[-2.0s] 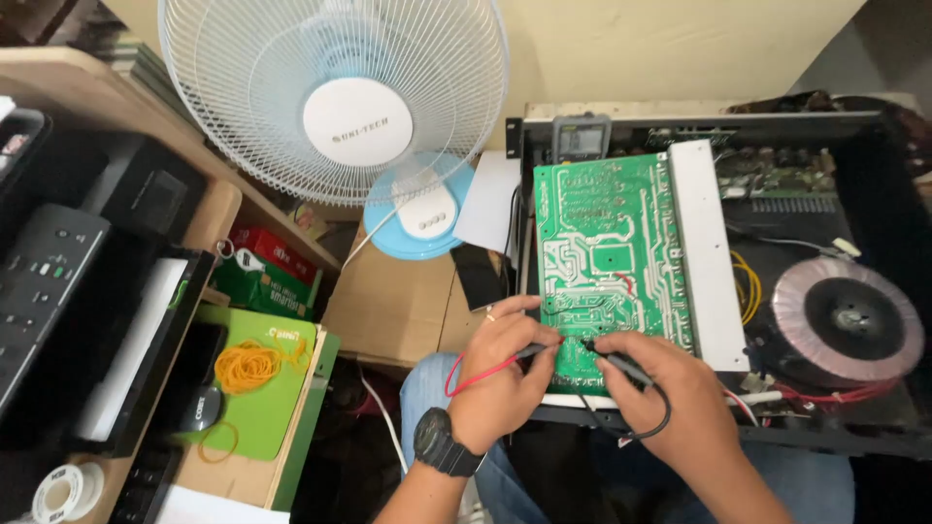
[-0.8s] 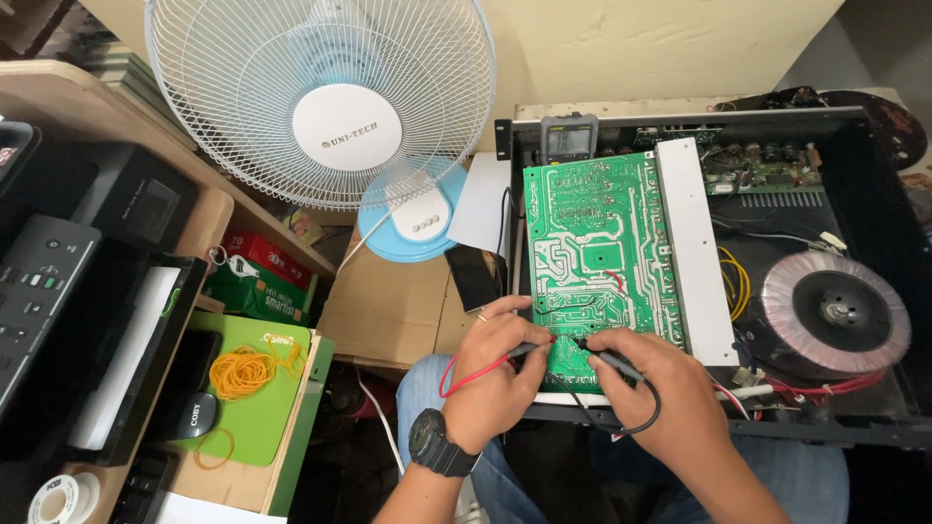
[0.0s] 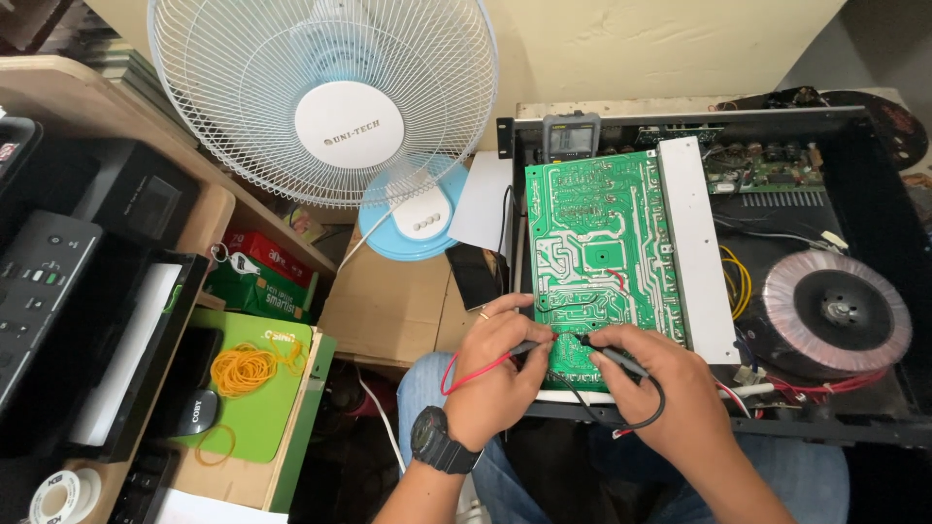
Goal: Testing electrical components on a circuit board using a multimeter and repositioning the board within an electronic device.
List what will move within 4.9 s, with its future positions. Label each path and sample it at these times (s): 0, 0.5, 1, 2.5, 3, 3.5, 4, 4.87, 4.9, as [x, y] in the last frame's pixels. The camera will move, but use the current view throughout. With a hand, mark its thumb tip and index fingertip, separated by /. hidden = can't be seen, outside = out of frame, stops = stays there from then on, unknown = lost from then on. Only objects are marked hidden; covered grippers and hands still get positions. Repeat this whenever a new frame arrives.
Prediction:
red multimeter probe: [524, 348] [523, 348] [515, 349] [543, 380] [543, 379] [540, 383] [541, 382] [428, 374] [441, 384]
black multimeter probe: [619, 360] [617, 360] [631, 368] [718, 384] [722, 390] [708, 388] [702, 386] [669, 332] [667, 327]
left hand: [542, 341]/[547, 347] [542, 341]/[546, 347] [534, 345]/[538, 350] [565, 373]/[566, 377] [565, 372]/[566, 378] [565, 373]/[565, 379] [563, 374]/[564, 380] [483, 343]/[501, 364] [502, 358]/[510, 384]
right hand: [598, 360]/[590, 343] [599, 364]/[591, 346] [612, 366]/[604, 350] [700, 364]/[690, 353] [712, 375]/[697, 366] [686, 362]/[677, 353] [675, 362]/[678, 356] [678, 328]/[673, 310] [673, 324]/[669, 309]

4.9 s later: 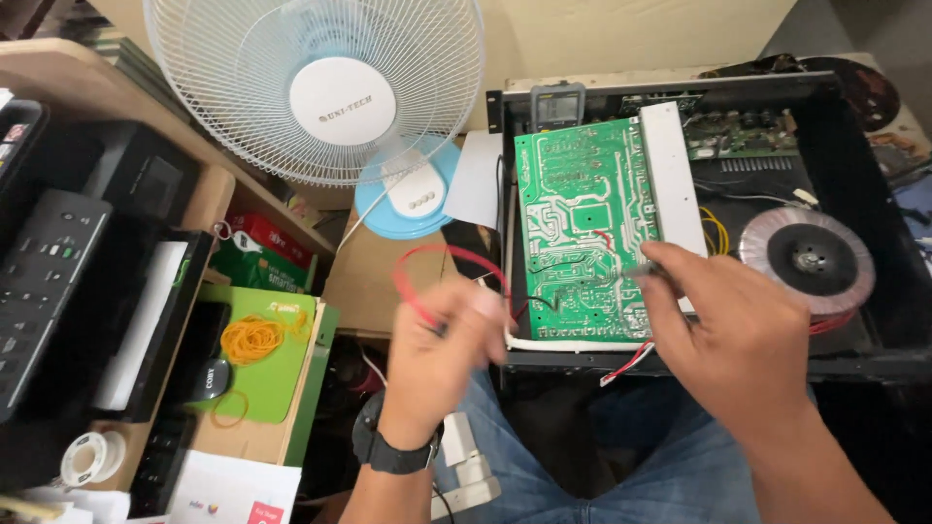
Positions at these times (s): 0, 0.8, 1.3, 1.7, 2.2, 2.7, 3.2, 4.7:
green circuit board with aluminium heatsink: [609, 224] [599, 224] [592, 225] [616, 194] [782, 84] [818, 116] [761, 164] [703, 139]
red multimeter probe: [440, 327] [404, 326] [469, 332] [452, 331] [457, 332] [508, 334] hidden hidden
black multimeter probe: [644, 271] [423, 330] [475, 345] [463, 342] [464, 343] [516, 346] hidden hidden
left hand: [494, 301]/[502, 327] [408, 276]/[434, 326] [477, 287]/[496, 329] [462, 287]/[485, 331] [464, 287]/[487, 324] [535, 303]/[544, 342] [636, 334]/[618, 263] [520, 278]/[504, 265]
right hand: [650, 268]/[645, 254] [640, 219]/[688, 189] [645, 203]/[678, 199] [686, 191]/[728, 169] [879, 96]/[885, 101] [861, 151]/[818, 157] [791, 216]/[788, 198] [714, 207]/[738, 201]

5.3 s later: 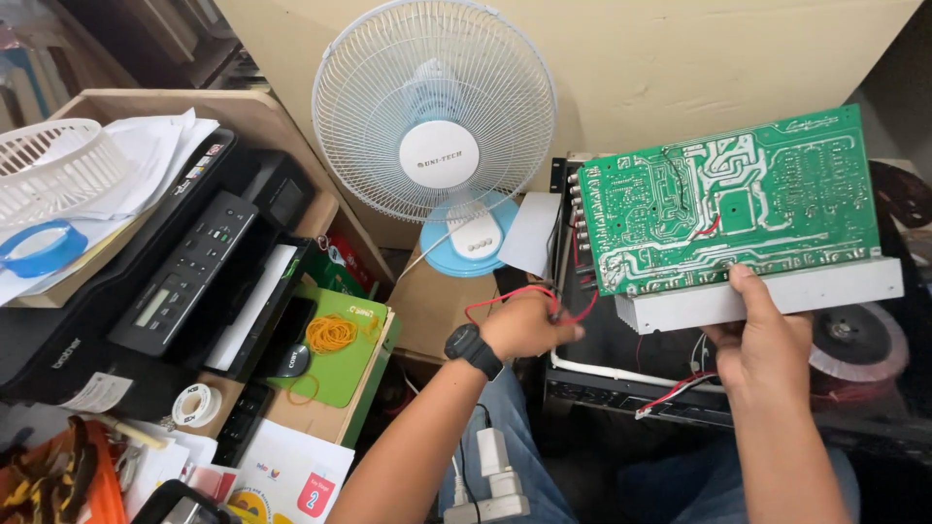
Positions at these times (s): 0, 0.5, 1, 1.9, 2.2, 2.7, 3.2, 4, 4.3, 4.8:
green circuit board with aluminium heatsink: [732, 218] [711, 232] [699, 245] [701, 257] [697, 261] [698, 255] [702, 298] [701, 297] [704, 288] [699, 303]
red multimeter probe: hidden [524, 224] [545, 216] [548, 220] [543, 222] [539, 222] [557, 226] [554, 277] [588, 264] [563, 281]
black multimeter probe: hidden [527, 265] hidden hidden hidden hidden hidden [544, 289] [578, 287] [554, 307]
left hand: [583, 331]/[554, 338] [540, 191]/[549, 203] [571, 207]/[572, 191] [569, 211]/[574, 201] [569, 216]/[571, 207] [568, 215]/[570, 205] [582, 224]/[581, 222] [557, 238]/[572, 237] [605, 240]/[627, 251] [590, 261]/[607, 269]
right hand: [739, 269]/[763, 267] [720, 276]/[756, 270] [701, 272]/[778, 300] [737, 304]/[741, 314] [772, 352]/[791, 356] [698, 345]/[700, 309] [698, 378]/[697, 343] [693, 372]/[686, 332] [675, 328]/[665, 314] [704, 379]/[688, 340]

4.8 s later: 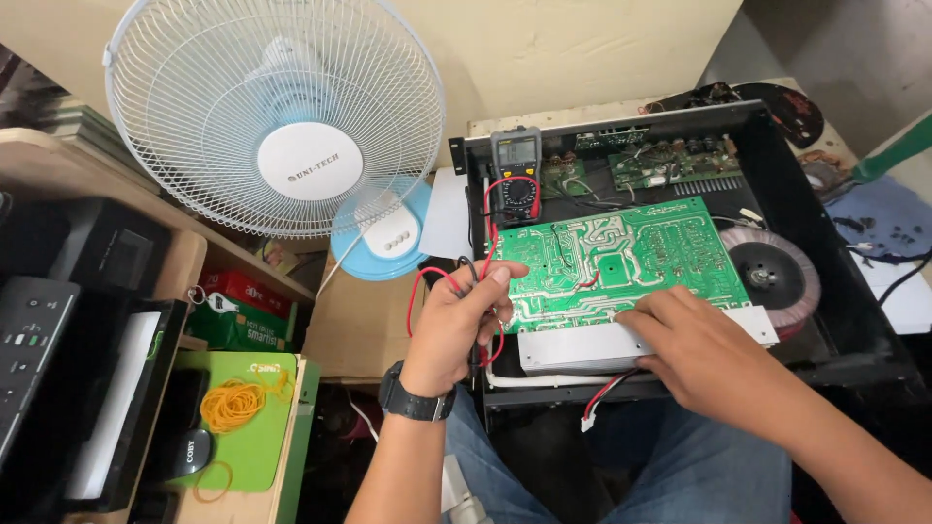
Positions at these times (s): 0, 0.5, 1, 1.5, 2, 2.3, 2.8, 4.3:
green circuit board with aluminium heatsink: [626, 281] [631, 251] [617, 237] [620, 243] [616, 239] [624, 248] [695, 254] [655, 285]
red multimeter probe: [478, 298] [461, 305] [428, 280] [493, 277] [488, 288] [464, 299] [465, 294] [549, 335]
black multimeter probe: [473, 332] [463, 335] [431, 292] [491, 296] [483, 303] [463, 314] [458, 299] [550, 362]
left hand: [502, 272]/[524, 274] [465, 255]/[488, 262] [390, 229]/[400, 214] [501, 234]/[524, 234] [496, 252]/[513, 251] [463, 248]/[479, 242] [445, 239]/[457, 237] [573, 272]/[563, 256]
right hand: [644, 361]/[622, 324] [648, 332]/[626, 303] [625, 319]/[615, 286] [634, 325]/[612, 287] [632, 323]/[602, 277] [635, 327]/[618, 292] [691, 337]/[684, 297] [641, 256]/[650, 244]

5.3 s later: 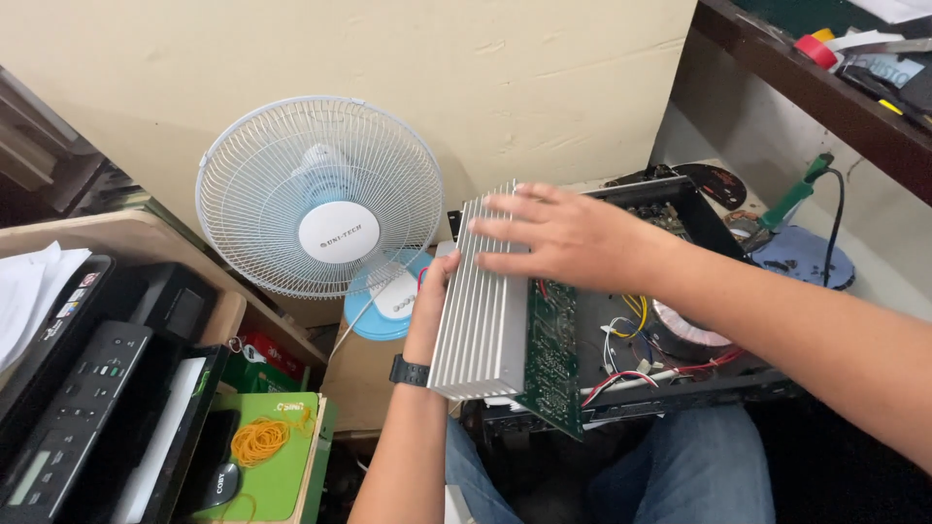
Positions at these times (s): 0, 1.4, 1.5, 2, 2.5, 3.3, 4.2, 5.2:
green circuit board with aluminium heatsink: [510, 320] [596, 311] [595, 313] [586, 316] stops
red multimeter probe: hidden [421, 326] [418, 326] [465, 334] [476, 334] [485, 295] [471, 315] [518, 310]
black multimeter probe: hidden [421, 341] [419, 340] [462, 348] [474, 350] [481, 314] [486, 326] [537, 315]
left hand: [462, 251]/[489, 261] [393, 287]/[402, 278] [388, 285]/[396, 277] [457, 293]/[465, 282] [468, 300]/[478, 289] [473, 263]/[484, 255] [442, 278]/[461, 265] [525, 332]/[532, 309]
right hand: [511, 261]/[484, 259] [574, 273]/[573, 251] [574, 276]/[571, 254] [560, 277]/[555, 260] [560, 278]/[546, 252] [499, 317]/[485, 299] [485, 350]/[478, 304] [526, 336]/[504, 316]

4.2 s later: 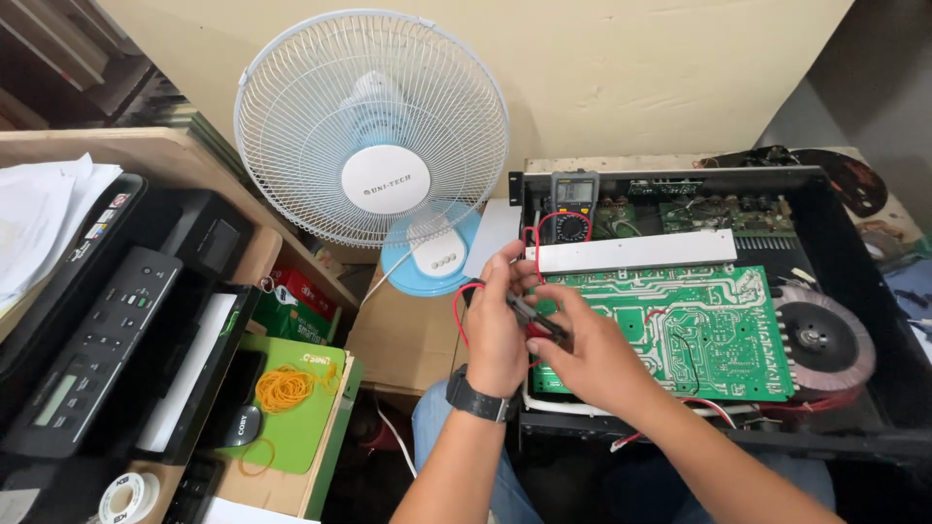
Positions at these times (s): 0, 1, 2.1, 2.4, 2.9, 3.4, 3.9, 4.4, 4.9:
red multimeter probe: [524, 306] [589, 321] [517, 292] [521, 296] stops
black multimeter probe: [539, 322] [602, 319] [599, 302] [589, 302] [586, 311] [587, 304] [585, 304] stops
left hand: [498, 259]/[520, 244] [591, 348]/[608, 324] [532, 292]/[535, 280] [533, 296]/[537, 287] [536, 298]/[541, 292] stops
right hand: [533, 349]/[534, 294] [584, 341]/[562, 313] [579, 305]/[574, 289] [573, 299]/[564, 292] [569, 309]/[564, 299] [572, 303]/[564, 292] [571, 304]/[564, 293] [574, 306]/[565, 294] [574, 308]/[566, 300]

